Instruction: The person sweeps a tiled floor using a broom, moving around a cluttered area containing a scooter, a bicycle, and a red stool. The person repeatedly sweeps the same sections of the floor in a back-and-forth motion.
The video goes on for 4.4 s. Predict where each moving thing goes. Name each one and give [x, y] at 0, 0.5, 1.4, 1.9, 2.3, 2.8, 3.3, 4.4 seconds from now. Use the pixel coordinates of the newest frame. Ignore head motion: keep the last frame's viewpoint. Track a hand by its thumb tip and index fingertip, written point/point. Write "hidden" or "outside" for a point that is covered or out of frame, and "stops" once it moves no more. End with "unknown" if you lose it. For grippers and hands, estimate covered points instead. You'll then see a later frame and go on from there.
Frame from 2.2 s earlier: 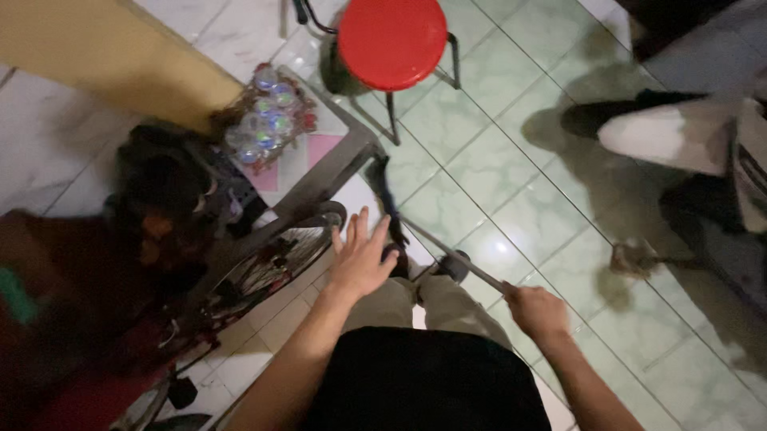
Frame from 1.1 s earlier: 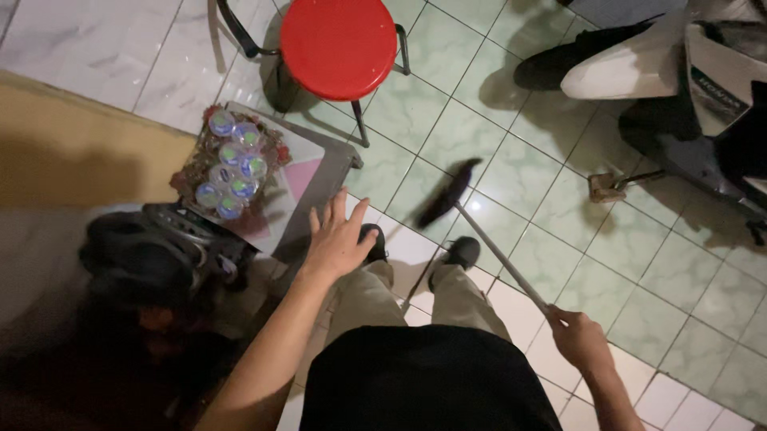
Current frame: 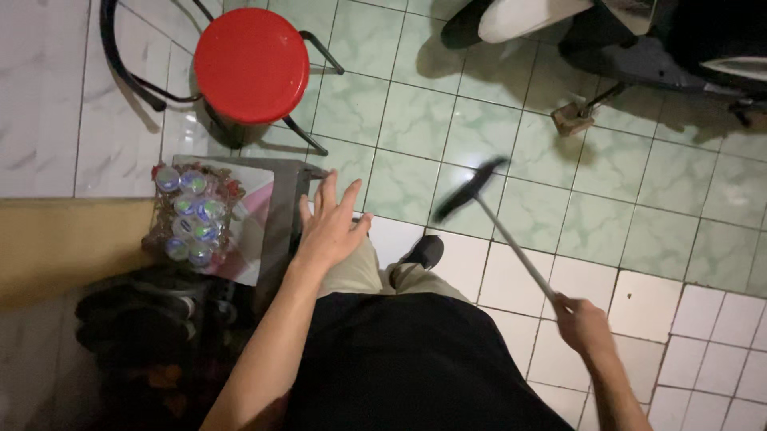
broom with dark bristles and grey handle: [501, 229] [367, 139] [329, 117] [465, 207] [435, 188] [507, 297] [589, 378] [582, 389]
left hand: [368, 220]/[355, 182] [340, 168]/[334, 129] [268, 123]/[265, 91] [325, 121]/[331, 91] [383, 156]/[392, 123] [464, 237]/[475, 206] [557, 248]/[578, 222] outside
right hand: [555, 300]/[558, 295] [418, 195]/[421, 194] [367, 152]/[366, 152] [494, 282]/[493, 283] [457, 269]/[456, 270] [533, 382]/[535, 381] outside [533, 401]/[520, 394]

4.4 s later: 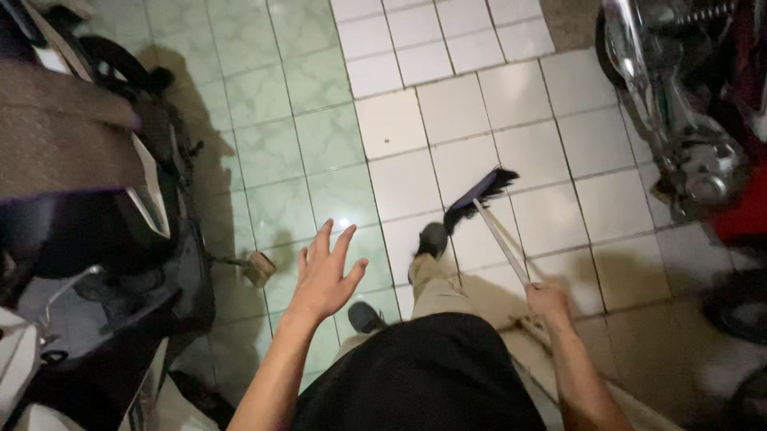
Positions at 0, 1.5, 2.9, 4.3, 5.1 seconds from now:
broom with dark bristles and grey handle: [494, 229] [503, 43] outside outside outside
left hand: [364, 264]/[350, 227] [482, 26]/[465, 0] outside outside outside
right hand: [527, 285]/[525, 290] [551, 74]/[552, 81] outside outside outside

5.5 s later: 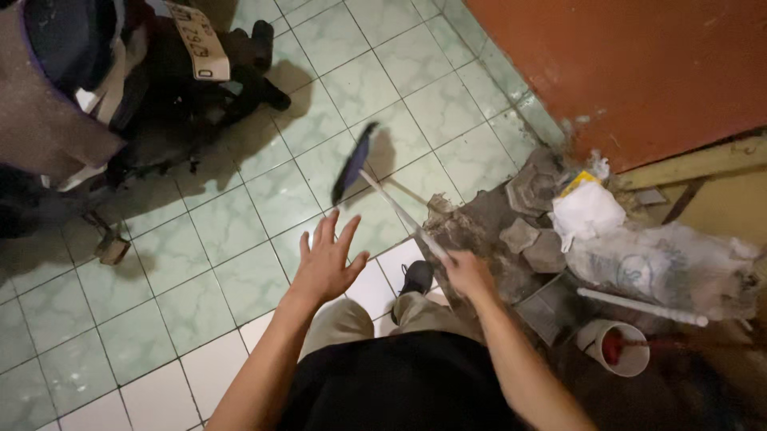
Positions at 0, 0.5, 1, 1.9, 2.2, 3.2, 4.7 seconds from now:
broom with dark bristles and grey handle: [392, 204] [479, 210] [427, 112] [453, 98] [428, 31] [381, 189] [414, 306]
left hand: [366, 255]/[355, 216] [358, 157]/[348, 121] [331, 29]/outside outside outside outside/[452, 1] [532, 261]/[550, 299]
right hand: [443, 257]/[444, 253] [524, 265]/[527, 281] [465, 181]/[472, 185] [449, 149]/[447, 158] [388, 68]/[390, 78] [315, 206]/[319, 215] [349, 254]/[340, 257]

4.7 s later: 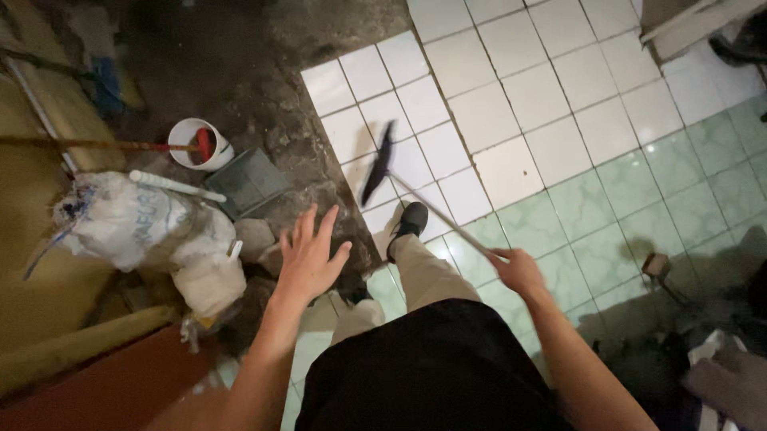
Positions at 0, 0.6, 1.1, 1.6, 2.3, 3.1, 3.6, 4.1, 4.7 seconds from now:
broom with dark bristles and grey handle: [424, 202] [444, 164] [430, 72] [452, 74] [436, 18] outside outside outside outside
left hand: [347, 246]/[332, 208] [382, 125]/[364, 92] [353, 40]/[342, 5] outside outside outside outside outside outside
right hand: [489, 256]/[494, 252] [471, 200]/[477, 204] [484, 136]/[485, 138] [473, 107]/[476, 115] [491, 64]/[495, 71] [521, 37]/[520, 43] outside/[620, 7] outside outside

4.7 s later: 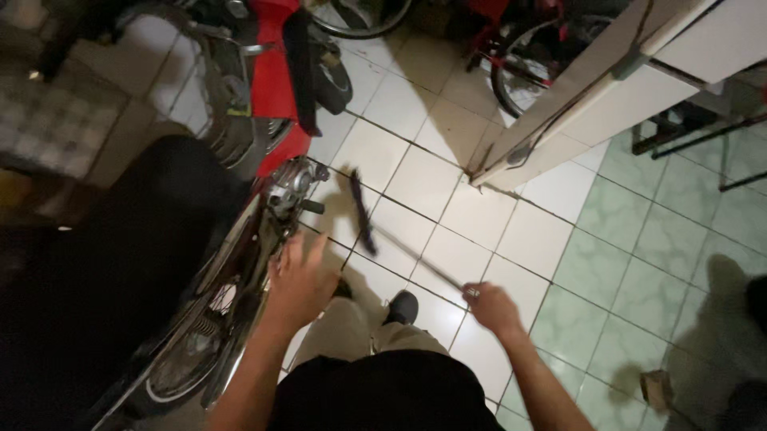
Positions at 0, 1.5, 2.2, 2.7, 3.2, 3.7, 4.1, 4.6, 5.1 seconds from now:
broom with dark bristles and grey handle: [404, 248] [423, 307] [402, 324] [414, 215] [422, 128] [361, 294] [388, 265] [369, 332] outside
left hand: [337, 277]/[321, 234] [394, 220]/[431, 200] [393, 213]/[435, 201] [410, 111]/[448, 107] [407, 86]/[444, 81] [413, 137]/[450, 143] [403, 191]/[442, 203] [369, 302]/[414, 318] [388, 350]/[430, 372]
right hand: [466, 295]/[466, 292] [381, 376]/[386, 380] [349, 389]/[352, 390] [364, 267]/[368, 271] [393, 175]/[397, 172] [296, 323]/[288, 331] [312, 299]/[316, 303] [308, 377]/[307, 375] outside

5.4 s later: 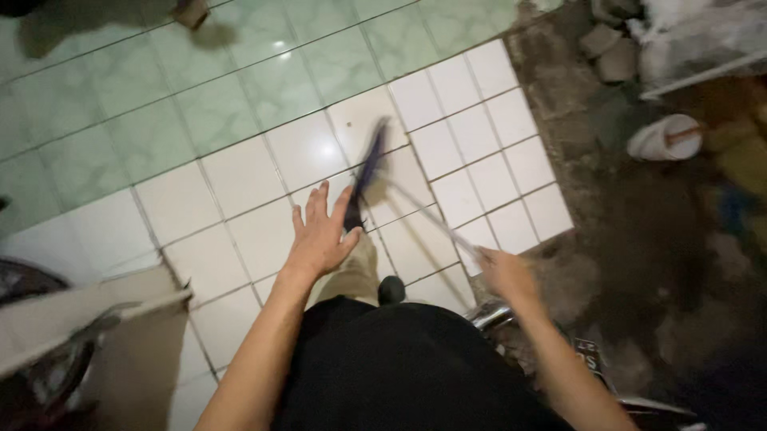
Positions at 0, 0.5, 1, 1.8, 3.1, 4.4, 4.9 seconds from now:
broom with dark bristles and grey handle: [415, 202] [387, 139] [583, 177] [540, 66] outside outside outside
left hand: [357, 234]/[347, 186] [328, 151]/[333, 103] [442, 111]/[442, 59] [522, 19]/outside outside outside outside
right hand: [477, 258]/[480, 249] [441, 184]/[440, 181] [616, 215]/[619, 221] [583, 109]/[579, 118] outside outside outside

